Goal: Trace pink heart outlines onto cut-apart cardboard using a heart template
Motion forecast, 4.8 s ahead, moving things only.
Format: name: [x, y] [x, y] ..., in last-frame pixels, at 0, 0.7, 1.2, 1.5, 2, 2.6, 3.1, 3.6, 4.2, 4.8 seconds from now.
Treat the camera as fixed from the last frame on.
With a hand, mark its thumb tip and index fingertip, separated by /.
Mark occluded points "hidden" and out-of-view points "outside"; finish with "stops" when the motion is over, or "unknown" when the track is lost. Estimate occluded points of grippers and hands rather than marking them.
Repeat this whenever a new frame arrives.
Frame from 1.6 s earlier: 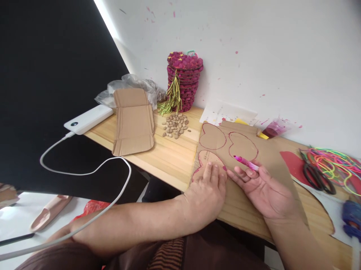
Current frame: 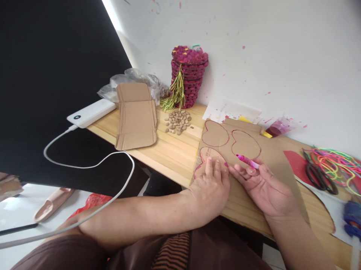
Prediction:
pink and white marker pen: [248, 161] [244, 162] [294, 142] [320, 118] [295, 119] [301, 121] [250, 126] [207, 148] [203, 151] [201, 148]
left hand: [219, 181]/[225, 165] [220, 183]/[226, 167] [211, 181]/[224, 168] [208, 181]/[221, 168] [210, 182]/[223, 168] [216, 182]/[226, 166] [218, 182]/[225, 166] stops
right hand: [259, 166]/[254, 161] [257, 165]/[253, 162] [316, 142]/[312, 145] [328, 112]/[323, 114] [291, 119]/[290, 121] [301, 117]/[300, 118] [253, 118]/[254, 120] [208, 141]/[209, 147] [203, 146]/[206, 152] [200, 141]/[204, 147]

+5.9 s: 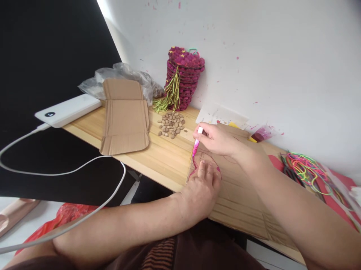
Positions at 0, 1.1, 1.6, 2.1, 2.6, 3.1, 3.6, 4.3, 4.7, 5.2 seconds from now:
pink and white marker pen: [197, 142] [207, 138] [213, 141] [223, 146] [227, 150] [229, 152] [235, 159] [245, 176] [245, 185] [240, 190]
left hand: [213, 188]/[217, 171] [211, 188]/[217, 171] [210, 187]/[217, 171] [209, 186]/[217, 172] [206, 186]/[219, 174] [207, 184]/[217, 172] [207, 183]/[218, 171] [204, 183]/[214, 170] [207, 183]/[217, 173] [206, 177]/[213, 174]
right hand: [195, 135]/[197, 138] [206, 129]/[208, 135] [214, 132]/[214, 136] [226, 138]/[224, 143] [231, 143]/[230, 148] [233, 145]/[231, 150] [239, 153]/[237, 158] [249, 174]/[246, 177] [249, 184]/[247, 186] [241, 192]/[241, 195]

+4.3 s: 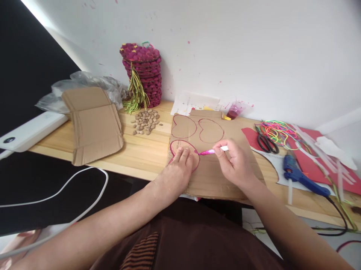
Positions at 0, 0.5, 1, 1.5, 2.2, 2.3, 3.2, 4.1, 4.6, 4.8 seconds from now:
pink and white marker pen: [214, 151] [214, 158] [209, 163] [204, 173] [198, 182] [196, 182] [183, 178] [196, 178] [203, 174] [205, 173]
right hand: [216, 148]/[216, 151] [217, 157]/[216, 159] [210, 165]/[210, 168] [205, 175]/[205, 179] [199, 184]/[196, 187] [198, 185]/[195, 188] [187, 180]/[183, 181] [200, 179]/[197, 181] [207, 175]/[206, 175] [209, 172]/[207, 172]

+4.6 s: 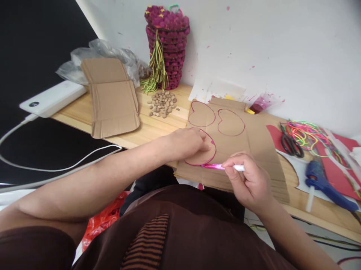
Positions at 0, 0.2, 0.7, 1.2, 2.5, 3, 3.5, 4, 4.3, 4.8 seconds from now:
pink and white marker pen: [223, 167] [224, 166] [230, 161] [237, 154] [198, 147] [197, 149] [193, 145] [192, 146] [188, 149] [193, 143]
left hand: [210, 145]/[207, 146] [210, 145]/[207, 146] [211, 145]/[207, 146] [212, 144]/[208, 145] [195, 144]/[195, 146] [196, 142]/[200, 145] unknown
right hand: [227, 168]/[226, 168] [230, 165]/[228, 165] [237, 157]/[234, 159] [244, 151]/[241, 153] [199, 149]/[198, 146] [198, 152]/[197, 149] [193, 146]/[193, 144] [192, 146]/[193, 145] [188, 150]/[188, 150] [192, 143]/[194, 142]

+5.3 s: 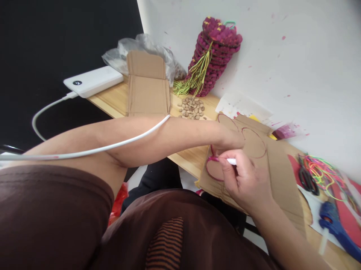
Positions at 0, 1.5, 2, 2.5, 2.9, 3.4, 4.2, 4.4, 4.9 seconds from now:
pink and white marker pen: [223, 160] [219, 157] [216, 161] [218, 169] [224, 175] [220, 166] [220, 168] [227, 174] [271, 174]
right hand: [222, 160]/[222, 161] [218, 155]/[218, 157] [214, 159]/[215, 162] [217, 169]/[217, 170] [224, 175]/[225, 177] [220, 164]/[220, 166] [220, 167]/[221, 170] [228, 173]/[228, 174] [286, 167]/[284, 174]

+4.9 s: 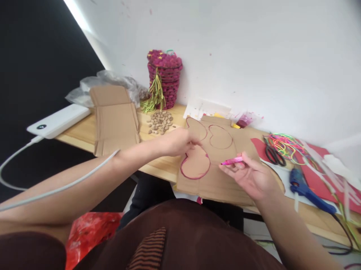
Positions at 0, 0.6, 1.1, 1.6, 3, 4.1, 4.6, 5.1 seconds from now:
pink and white marker pen: [233, 161] [228, 160] [228, 160] [235, 162] [278, 164] [263, 168] [262, 171] [262, 171]
cardboard heart template: [195, 161] [195, 160] [194, 160] [194, 160] [209, 162] [217, 169] [221, 168] [218, 166]
left hand: [191, 147]/[201, 147] [188, 155]/[191, 153] [190, 168]/[193, 160] [207, 178]/[208, 161] [216, 170]/[217, 171] [227, 192]/[231, 186] [220, 189]/[227, 184] [215, 188]/[225, 182]
right hand: [241, 151]/[241, 158] [236, 152]/[237, 157] [237, 152]/[236, 157] [243, 155]/[245, 160] [283, 162]/[287, 165] [275, 165]/[271, 167] stops

